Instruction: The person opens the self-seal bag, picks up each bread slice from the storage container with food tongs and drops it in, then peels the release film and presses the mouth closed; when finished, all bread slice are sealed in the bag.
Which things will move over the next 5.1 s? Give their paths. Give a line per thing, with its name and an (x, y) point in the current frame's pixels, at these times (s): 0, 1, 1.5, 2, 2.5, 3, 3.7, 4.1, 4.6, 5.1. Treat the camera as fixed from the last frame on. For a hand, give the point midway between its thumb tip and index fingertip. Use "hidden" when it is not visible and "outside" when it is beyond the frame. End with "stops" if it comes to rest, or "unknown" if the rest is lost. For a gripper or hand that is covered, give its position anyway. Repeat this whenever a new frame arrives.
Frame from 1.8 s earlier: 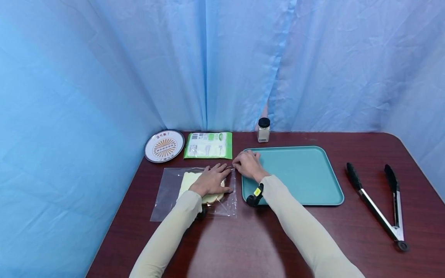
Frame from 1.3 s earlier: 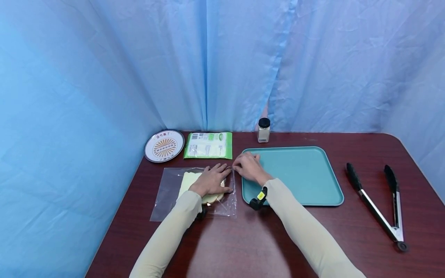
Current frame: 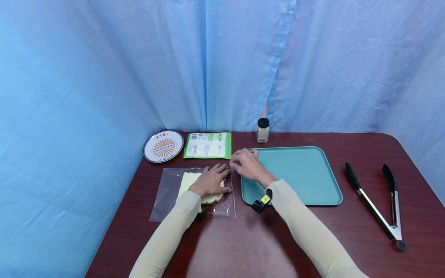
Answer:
thin clear release film strip: (233, 192) (233, 190) (232, 188) (232, 186) (232, 184) (237, 185) (299, 182) (325, 194) (345, 211) (343, 225)
right hand: (233, 165) (232, 164) (233, 162) (232, 162) (234, 163) (245, 160) (317, 156) (343, 167) (360, 181) (355, 199)

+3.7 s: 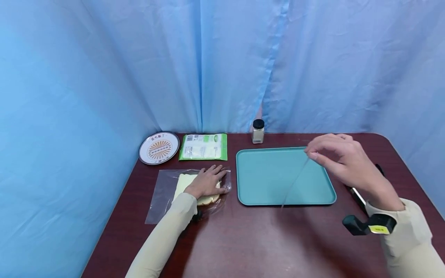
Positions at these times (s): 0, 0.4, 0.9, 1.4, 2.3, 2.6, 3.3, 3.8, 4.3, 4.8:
thin clear release film strip: (293, 182) (319, 193) (339, 210) (338, 224) (333, 234) (333, 234) (335, 231) stops
right hand: (311, 156) (336, 167) (353, 180) (348, 198) (346, 204) (345, 201) (327, 195) (276, 210) (230, 243) (206, 245)

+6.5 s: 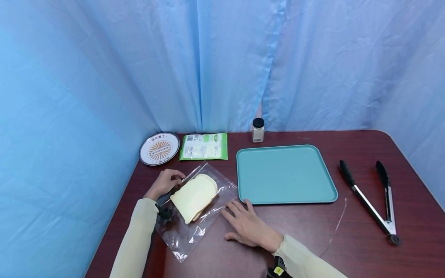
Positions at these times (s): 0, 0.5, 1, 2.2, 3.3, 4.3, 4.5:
clear self-seal bag with bread slices: (193, 205) (190, 208) (192, 211) (192, 211) (192, 210) (191, 183) (190, 181)
left hand: (187, 179) (179, 186) (174, 194) (181, 183) (178, 180) (160, 171) (159, 169)
right hand: (226, 222) (225, 209) (225, 203) (228, 183) (221, 180) (219, 165) (219, 162)

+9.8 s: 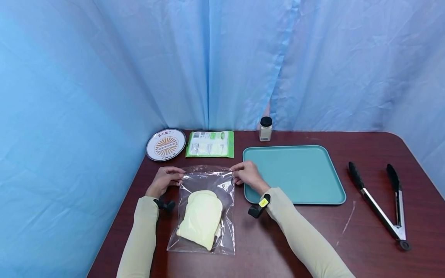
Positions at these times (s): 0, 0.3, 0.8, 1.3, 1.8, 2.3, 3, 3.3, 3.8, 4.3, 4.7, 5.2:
left hand: (188, 172) (188, 172) (188, 172) (188, 172) (187, 173) (188, 171) (188, 172) (187, 172) (189, 173) (191, 173) (200, 174) (207, 178)
right hand: (235, 171) (235, 170) (235, 169) (235, 170) (237, 171) (233, 171) (236, 170) (236, 170) (237, 169) (234, 171) (224, 175) (221, 178)

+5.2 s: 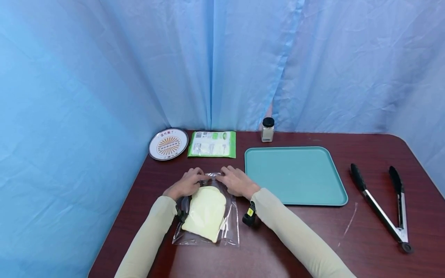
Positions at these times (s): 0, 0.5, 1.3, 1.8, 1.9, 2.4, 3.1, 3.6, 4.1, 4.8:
left hand: (209, 178) (211, 178) (205, 179) (199, 180) (198, 180) (190, 180) stops
right hand: (223, 178) (223, 179) (234, 177) (238, 176) (238, 176) (238, 176) (233, 173) (229, 178) (229, 177) (235, 179)

